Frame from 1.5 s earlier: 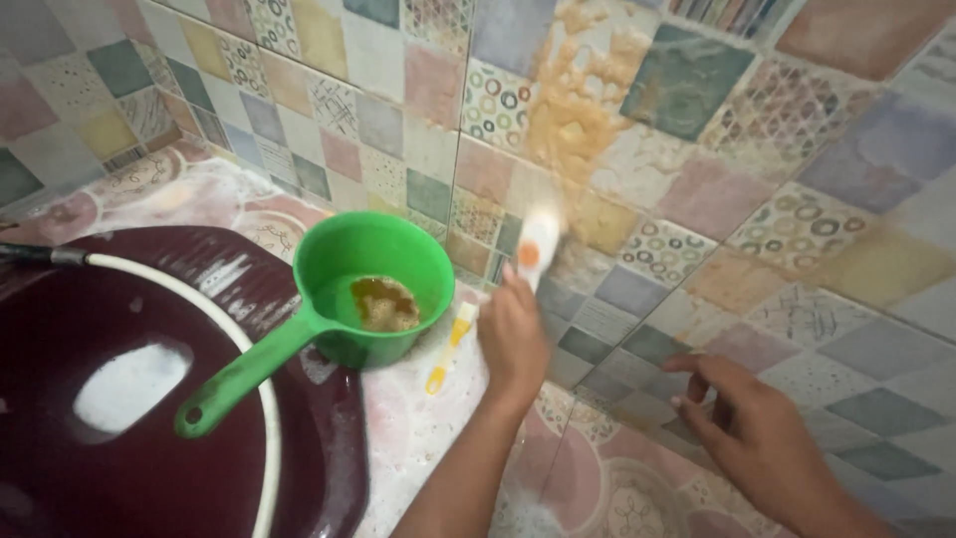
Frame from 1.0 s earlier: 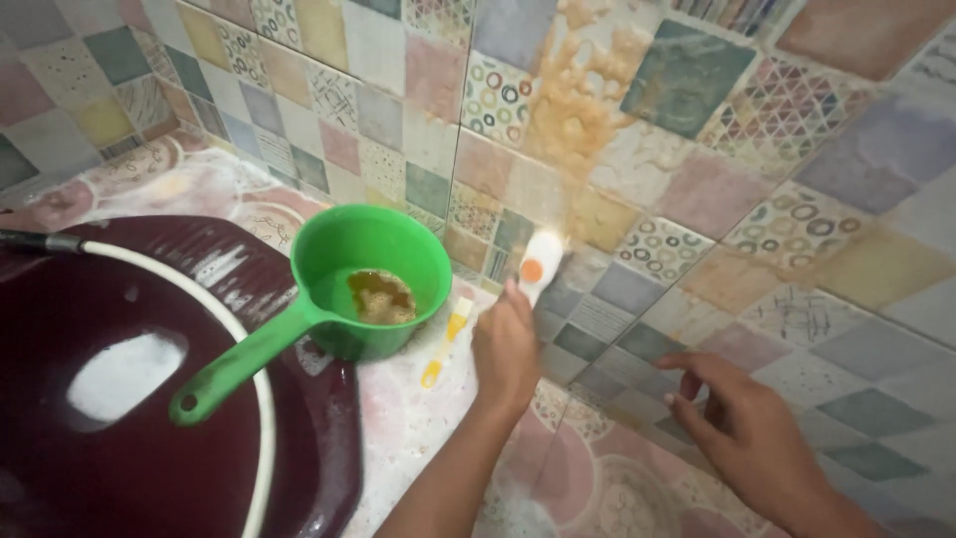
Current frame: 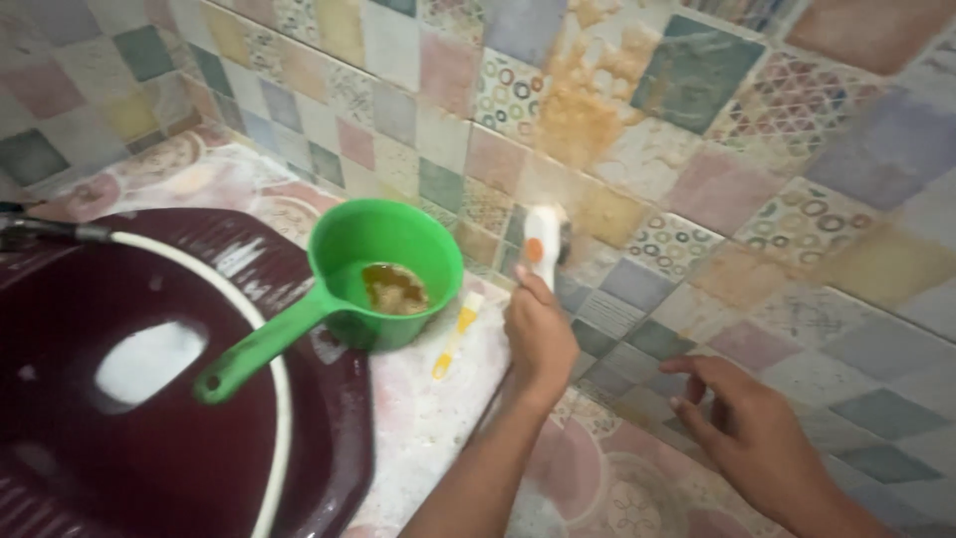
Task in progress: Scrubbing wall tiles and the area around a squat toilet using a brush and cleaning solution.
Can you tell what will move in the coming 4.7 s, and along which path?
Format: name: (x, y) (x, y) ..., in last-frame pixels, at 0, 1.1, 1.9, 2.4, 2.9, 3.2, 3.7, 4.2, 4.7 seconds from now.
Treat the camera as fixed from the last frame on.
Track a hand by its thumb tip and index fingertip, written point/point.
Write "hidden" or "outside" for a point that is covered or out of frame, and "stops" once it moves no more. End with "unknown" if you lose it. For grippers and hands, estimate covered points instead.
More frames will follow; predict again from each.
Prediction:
white scrub brush with orange button: (538, 251) (545, 241) (500, 187) (515, 189) (506, 213) (496, 211) (585, 220) (653, 222) (664, 192)
left hand: (529, 270)/(545, 296) (530, 260)/(542, 290) (489, 207)/(511, 248) (508, 213)/(524, 250) (492, 230)/(508, 264) (525, 242)/(494, 227) (591, 236)/(622, 261) (675, 256)/(700, 267) (682, 227)/(680, 229)
right hand: (671, 404)/(667, 363) (652, 398)/(647, 357) (660, 399)/(652, 360) (654, 396)/(647, 354) (646, 399)/(641, 357) (639, 381)/(630, 343) (606, 287)/(600, 262) (675, 294)/(676, 265) (665, 277)/(650, 259)

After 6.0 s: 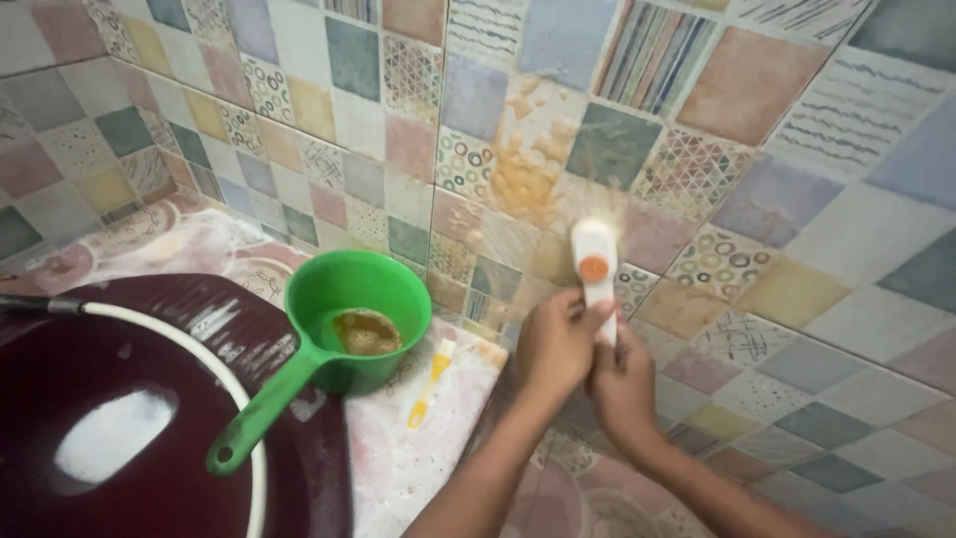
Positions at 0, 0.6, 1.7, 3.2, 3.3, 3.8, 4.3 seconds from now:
white scrub brush with orange button: (596, 273) (603, 189) (633, 164) (686, 178) (699, 115) (689, 247) (656, 209)
left hand: (611, 301)/(603, 303) (610, 230)/(594, 225) (638, 211)/(619, 223) (692, 231)/(672, 219) (701, 188)/(681, 178) (687, 312)/(673, 292) (656, 243)/(643, 252)
right hand: (602, 333)/(586, 334) (591, 264)/(587, 241) (612, 257)/(607, 235) (646, 270)/(644, 267) (647, 233)/(635, 237) (618, 334)/(633, 317) (627, 291)/(623, 278)

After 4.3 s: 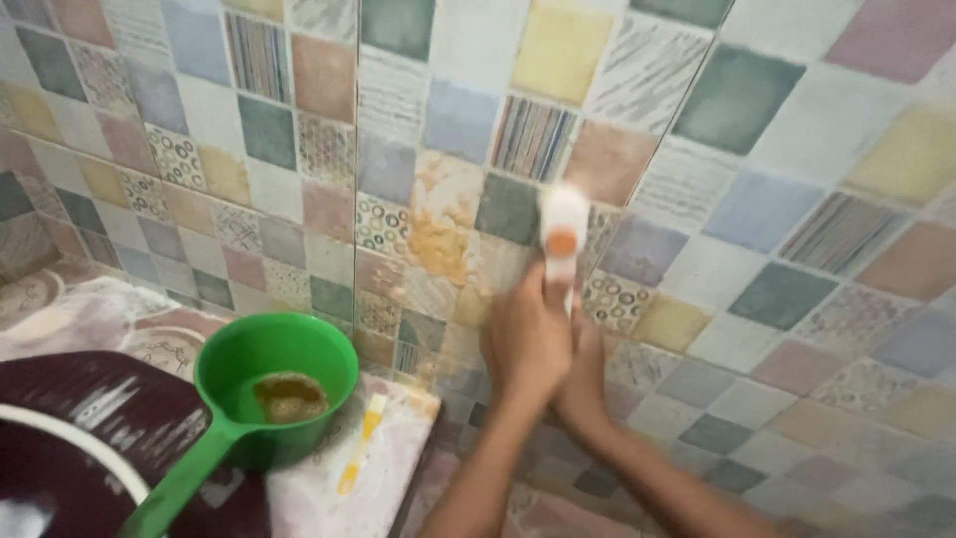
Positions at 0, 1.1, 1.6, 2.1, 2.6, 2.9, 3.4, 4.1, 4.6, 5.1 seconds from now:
white scrub brush with orange button: (562, 247) (412, 198) (362, 159) (374, 146) (409, 248) (373, 267) (402, 271) (455, 311) (445, 305) (391, 292)
left hand: (561, 277)/(553, 285) (423, 223)/(444, 249) (379, 191)/(400, 205) (391, 179)/(417, 203) (421, 267)/(426, 280) (386, 275)/(412, 286) (411, 279)/(443, 290) (469, 318)/(502, 331) (459, 314)/(496, 328) (409, 298)/(440, 306)
right hand: (547, 321)/(544, 309) (427, 282)/(430, 275) (389, 242)/(390, 215) (397, 234)/(405, 235) (434, 317)/(438, 281) (414, 318)/(421, 316) (448, 317)/(450, 318) (505, 361)/(500, 343) (496, 352)/(496, 325) (444, 341)/(442, 318)

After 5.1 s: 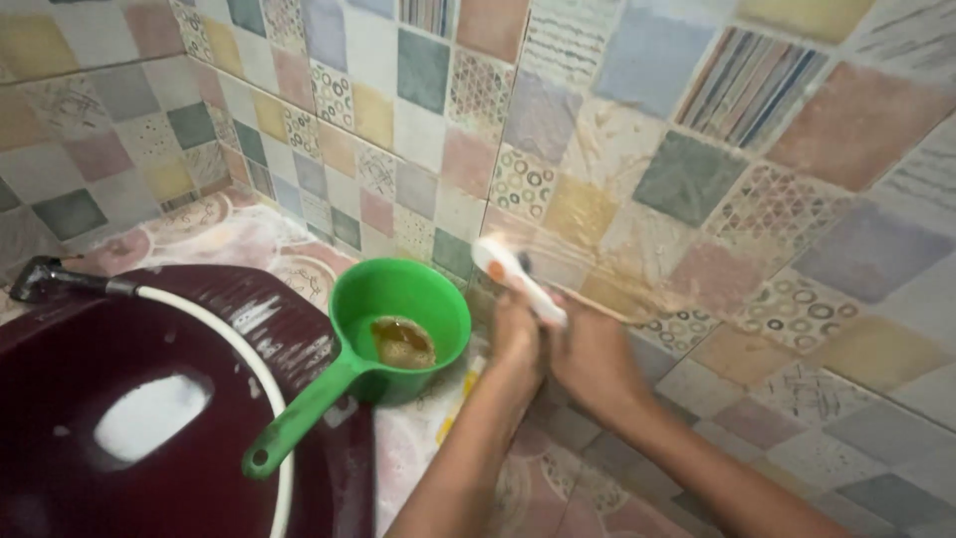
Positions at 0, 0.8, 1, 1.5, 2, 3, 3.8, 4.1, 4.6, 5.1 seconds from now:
white scrub brush with orange button: (508, 272) (519, 309) (535, 314) (634, 376) (579, 362) (638, 392) (680, 337) (601, 395) (515, 358) (507, 348)
left hand: (522, 280)/(551, 294) (528, 317)/(553, 327) (539, 314)/(572, 334) (640, 379)/(675, 405) (579, 365)/(611, 378) (650, 404)/(679, 429) (687, 353)/(700, 375) (613, 399)/(633, 417) (524, 360)/(537, 381) (509, 350)/(536, 364)
right hand: (557, 330)/(557, 307) (556, 364)/(564, 347) (573, 369)/(583, 354) (675, 444)/(690, 456) (633, 429)/(651, 435) (680, 480)/(683, 464) (732, 423)/(716, 394) (647, 461)/(645, 480) (556, 409)/(564, 405) (544, 398)/(547, 394)

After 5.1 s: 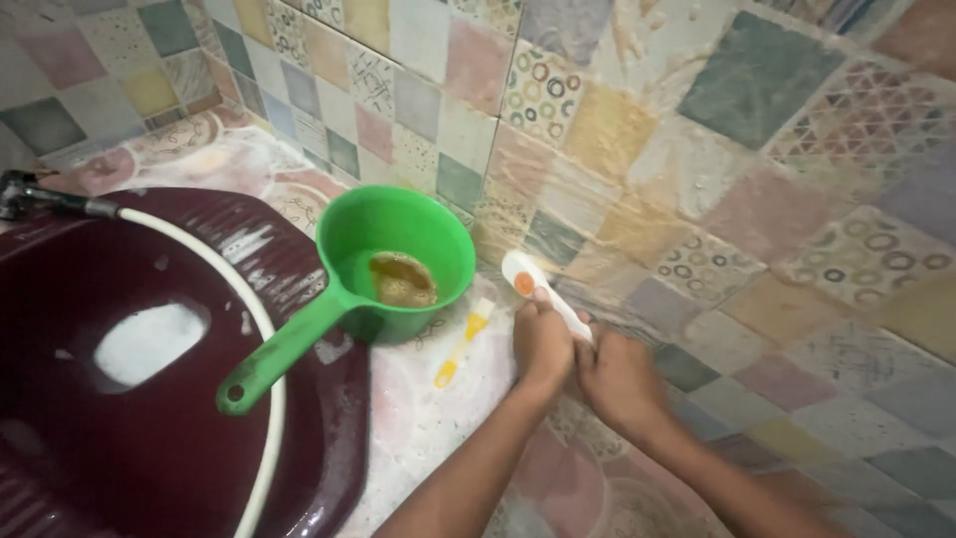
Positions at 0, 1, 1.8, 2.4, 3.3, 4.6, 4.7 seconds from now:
white scrub brush with orange button: (532, 285) (590, 328) (741, 390) (817, 379) (937, 402) outside (944, 435)
left hand: (533, 288)/(562, 304) (598, 327)/(629, 357) (764, 429)/(752, 402) (845, 413)/(827, 399) (935, 428)/(920, 411) outside/(954, 477) outside
right hand: (572, 339)/(575, 335) (638, 388)/(652, 398) (719, 455)/(707, 435) (742, 434)/(728, 409) (784, 443)/(819, 404) (883, 476)/(880, 474) (885, 474)/(870, 471)

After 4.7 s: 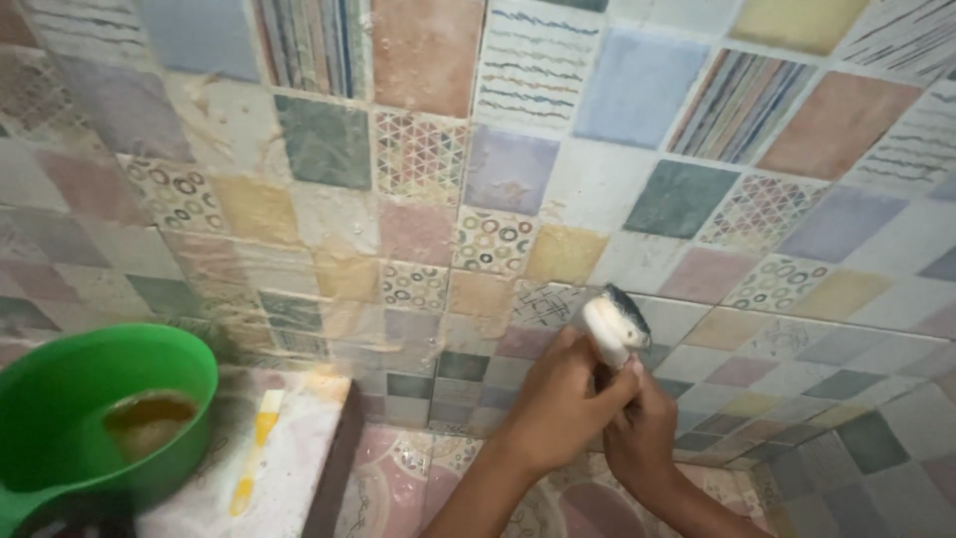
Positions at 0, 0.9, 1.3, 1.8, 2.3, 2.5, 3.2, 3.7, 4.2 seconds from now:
white scrub brush with orange button: (615, 329) outside hidden hidden hidden hidden outside outside outside
green plastic water dipper: (96, 421) (96, 421) (69, 439) outside hidden hidden hidden hidden hidden
yellow and white toothbrush: (257, 450) (257, 450) (257, 450) (257, 450) (257, 450) (257, 450) (257, 450) (236, 494) (226, 497)
left hand: (637, 367)/(618, 359) outside unknown
right hand: (609, 373)/(606, 373) outside outside outside unknown

